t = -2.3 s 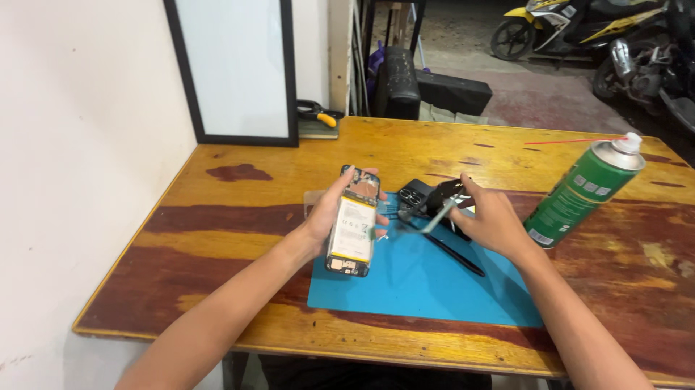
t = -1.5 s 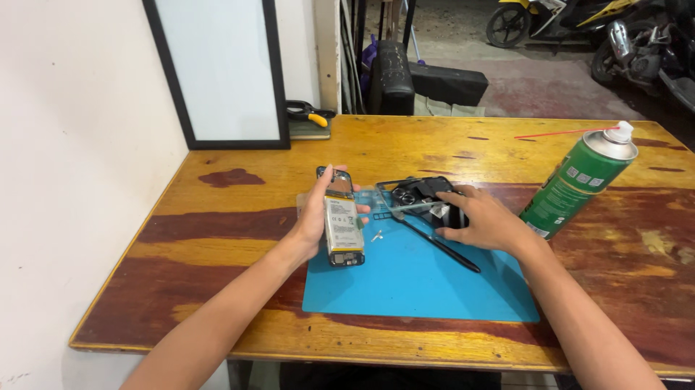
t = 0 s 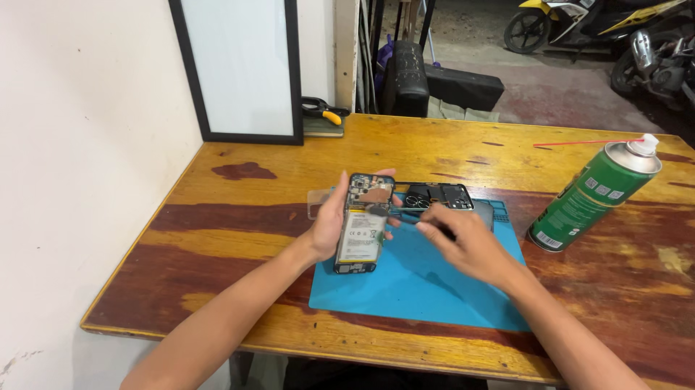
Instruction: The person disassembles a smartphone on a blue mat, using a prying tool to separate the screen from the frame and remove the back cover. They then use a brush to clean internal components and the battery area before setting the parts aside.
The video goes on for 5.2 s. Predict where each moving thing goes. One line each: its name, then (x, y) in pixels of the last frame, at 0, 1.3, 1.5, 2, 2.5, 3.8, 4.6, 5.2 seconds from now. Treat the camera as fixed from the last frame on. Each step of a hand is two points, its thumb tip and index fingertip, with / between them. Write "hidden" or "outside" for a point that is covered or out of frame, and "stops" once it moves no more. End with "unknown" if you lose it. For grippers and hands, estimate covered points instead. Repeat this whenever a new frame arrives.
phone chassis with exposed internals: (364, 223) (381, 222) (369, 226) (363, 226) (371, 228) (378, 230) stops
black cleaning brush: (413, 219) (419, 214) (419, 238) (420, 231) (425, 224) (424, 266) (423, 266) (415, 268)
left hand: (340, 170)/(393, 171) (367, 185)/(383, 184) (356, 179)/(382, 186) (357, 175)/(380, 186) (345, 177)/(397, 191) (343, 180)/(406, 213) stops
right hand: (420, 228)/(425, 227) (425, 222)/(434, 228) (424, 240)/(437, 246) (424, 241)/(434, 243) (433, 237)/(443, 239) (426, 271)/(451, 269) (425, 271)/(462, 263) (418, 274)/(453, 264)

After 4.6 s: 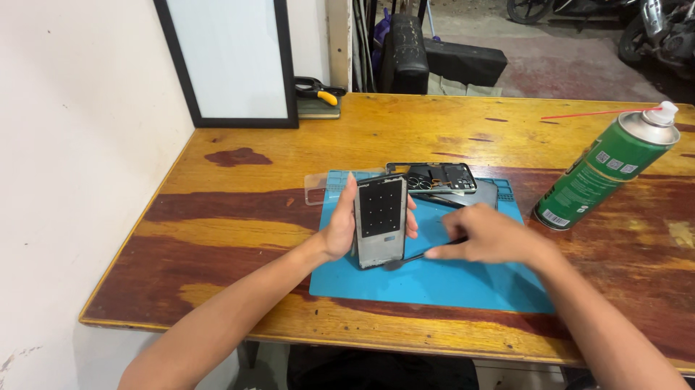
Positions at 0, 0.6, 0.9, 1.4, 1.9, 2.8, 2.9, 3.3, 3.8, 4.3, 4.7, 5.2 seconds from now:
phone chassis with exposed internals: (381, 221) (382, 219) (375, 217) (382, 195) (392, 186) (403, 202) (405, 203) (408, 204) (411, 203) (408, 195) stops
black cleaning brush: (427, 253) (419, 255) (402, 269) (390, 246) (415, 206) (414, 228) (414, 228) (417, 224) (418, 222) (415, 229) (409, 237) (397, 248)
white phone battery with yellow edges: hidden hidden hidden hidden (397, 201) (407, 210) (409, 210) (413, 206) (414, 209) (402, 228) (393, 232) (395, 237)
left hand: (345, 171)/(410, 207) (346, 169)/(411, 202) (330, 163)/(395, 191) (347, 172)/(378, 174) (388, 194)/(379, 170) (408, 211)/(402, 179) (411, 217)/(404, 179) (412, 221)/(408, 180) (413, 224)/(408, 178) (409, 213)/(405, 172) (406, 210)/(399, 176) (398, 198)/(399, 182)
right hand: (428, 259)/(466, 249) (422, 262)/(457, 250) (403, 289)/(423, 255) (407, 235)/(415, 230) (412, 213)/(412, 210) (424, 213)/(423, 183) (425, 213)/(424, 183) (424, 214)/(428, 182) (426, 213)/(433, 182) (419, 222)/(435, 190) (411, 236)/(424, 198) (398, 246)/(414, 219)

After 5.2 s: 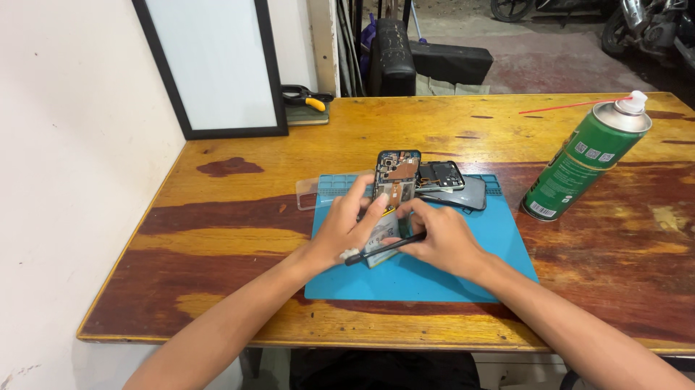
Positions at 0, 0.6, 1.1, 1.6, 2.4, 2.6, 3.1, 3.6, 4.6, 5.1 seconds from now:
phone chassis with exposed internals: (393, 195) (355, 182) (363, 185) (373, 197) (378, 199) (378, 199) (380, 198) (383, 197) (399, 200) (402, 203)
black cleaning brush: (388, 248) (434, 194) (453, 156) (424, 182) (409, 196) (410, 202) (417, 218) (409, 227) (415, 199) (410, 202)
white phone battery with yellow edges: (382, 237) (421, 196) (445, 187) (439, 194) stops
left hand: (385, 199)/(386, 183) (340, 166)/(341, 164) (349, 174)/(349, 165) (368, 192)/(359, 179) (356, 175)/(368, 180) (358, 176)/(369, 179) (367, 185)/(369, 176) (367, 184)/(377, 169) (389, 209)/(384, 169) (393, 212)/(389, 174)
right hand: (388, 246)/(403, 218) (431, 193)/(437, 185) (454, 172)/(464, 177) (429, 186)/(445, 177) (416, 205)/(436, 217) (413, 212)/(436, 226) (423, 217)/(442, 222) (417, 218)/(444, 227) (407, 223)/(410, 227) (405, 227)/(411, 229)

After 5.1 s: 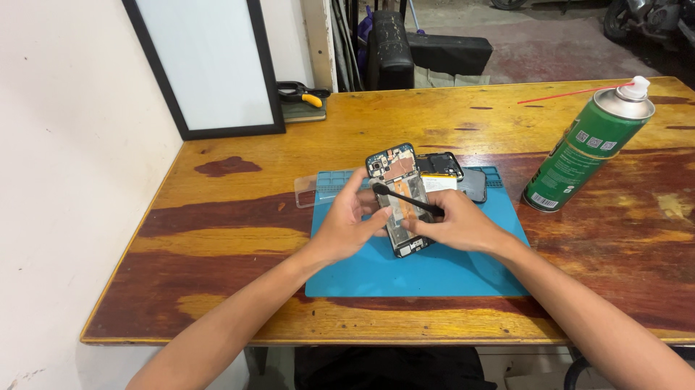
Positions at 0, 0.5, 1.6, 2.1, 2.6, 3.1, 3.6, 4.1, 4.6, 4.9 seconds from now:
phone chassis with exposed internals: (401, 200) (402, 201) (403, 205) (404, 206) (379, 189) stops
black cleaning brush: (409, 199) (407, 206) (406, 213) (405, 218) (409, 199) (419, 211) (431, 209) (382, 256) (378, 272) (374, 277)
left hand: (392, 210)/(387, 171) (392, 213)/(389, 172) (392, 218)/(392, 178) (393, 222)/(391, 178) (367, 195)/(364, 160) (372, 198)/(370, 160) (381, 211)/(373, 163) stops
right hand: (404, 225)/(412, 227) (404, 222)/(409, 221) (405, 224)/(400, 215) (401, 226)/(400, 210) (418, 197)/(446, 215) (430, 209)/(455, 216) (436, 226)/(453, 213) (398, 252)/(391, 232) (393, 252)/(392, 233) (395, 246)/(396, 234)

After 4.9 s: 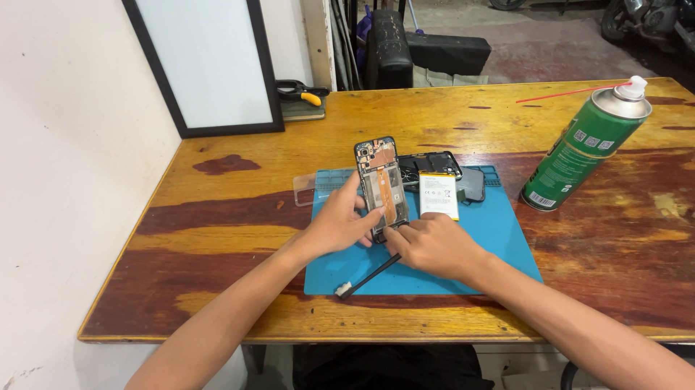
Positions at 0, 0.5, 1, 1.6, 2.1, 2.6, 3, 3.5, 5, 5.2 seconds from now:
phone chassis with exposed internals: (382, 190) (378, 196) (377, 201) (378, 202) (378, 198) (375, 198) (372, 184) (366, 162) (365, 194) (373, 204)
black cleaning brush: (371, 275) (368, 279) (378, 278) (381, 280) (380, 278) (372, 286) (372, 273) (386, 241) (412, 190) (410, 192)
left hand: (383, 210)/(375, 165) (382, 208)/(372, 179) (380, 209)/(372, 189) (381, 209)/(373, 186) (380, 211)/(372, 186) (380, 206)/(371, 187) (376, 197)/(367, 171) (372, 182)/(360, 154) (390, 209)/(392, 200) (398, 215)/(386, 182)
right hand: (393, 245)/(395, 233) (392, 254)/(399, 241) (392, 255)/(388, 234) (392, 253)/(389, 232) (392, 251)/(390, 231) (394, 249)/(389, 228) (396, 240)/(392, 225) (392, 226)/(409, 209) (407, 201)/(406, 206) (408, 204)/(407, 204)

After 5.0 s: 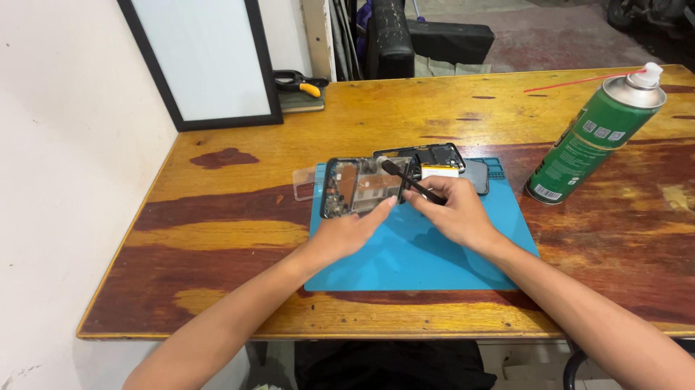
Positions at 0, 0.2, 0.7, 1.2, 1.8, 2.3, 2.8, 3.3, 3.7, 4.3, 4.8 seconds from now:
phone chassis with exposed internals: (366, 187) (374, 198) (373, 218) (371, 214) (382, 224) (355, 187) (340, 162) (336, 162) (356, 205) stops
black cleaning brush: (414, 183) (412, 186) (404, 198) (404, 197) (397, 196) (420, 173) (429, 158) (418, 178) (409, 234) (421, 229) (410, 233)
narrow black phone part: hidden hidden hidden hidden (414, 183) (431, 191) (448, 199) (444, 194) stops
left hand: (392, 203)/(394, 194) (400, 209)/(387, 175) (410, 226)/(405, 173) (409, 224)/(405, 172) (413, 230)/(414, 180) (391, 199)/(378, 168) (364, 178)/(358, 162) (352, 166)/(350, 157) (365, 213)/(367, 201) stops
right hand: (409, 195)/(407, 199) (410, 198)/(409, 197) (412, 208)/(411, 196) (413, 204)/(411, 194) (411, 205)/(420, 190) (434, 185)/(444, 178) (435, 167)/(449, 181) (423, 189)/(436, 204) (412, 240)/(443, 235) (422, 235)/(451, 226) (413, 241)/(446, 234)

